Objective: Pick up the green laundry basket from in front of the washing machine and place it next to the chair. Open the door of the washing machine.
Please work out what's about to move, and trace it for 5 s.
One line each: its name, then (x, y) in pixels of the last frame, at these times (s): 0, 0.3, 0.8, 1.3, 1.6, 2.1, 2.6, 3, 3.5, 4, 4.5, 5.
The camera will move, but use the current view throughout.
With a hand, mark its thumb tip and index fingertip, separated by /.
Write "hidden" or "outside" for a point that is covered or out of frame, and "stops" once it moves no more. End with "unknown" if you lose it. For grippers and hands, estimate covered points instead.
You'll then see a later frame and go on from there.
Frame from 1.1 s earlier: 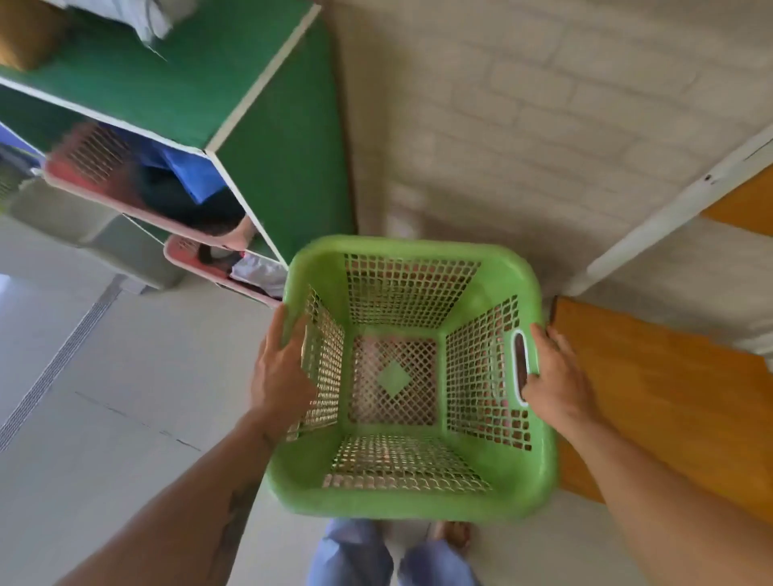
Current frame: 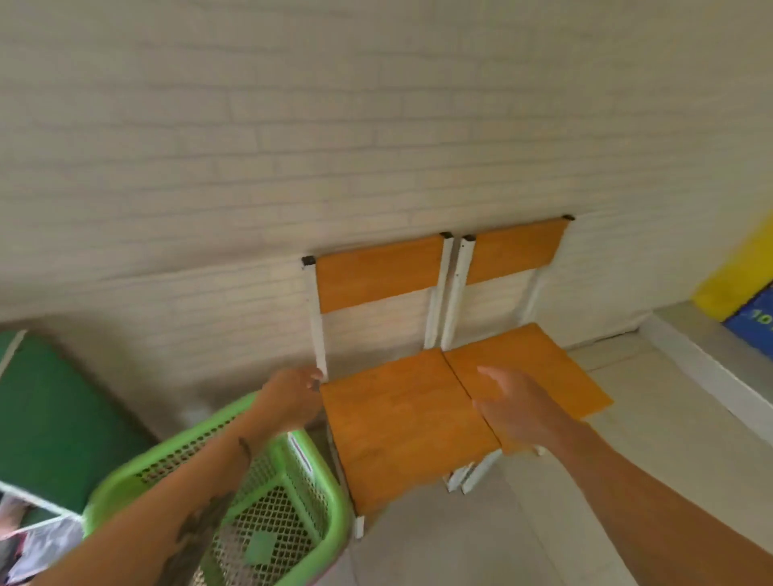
left hand: (312, 391)/(320, 374) (585, 358)/(589, 346) outside outside outside outside outside outside outside outside outside outside
right hand: (474, 397)/(478, 362) outside outside outside outside outside outside outside outside outside outside outside

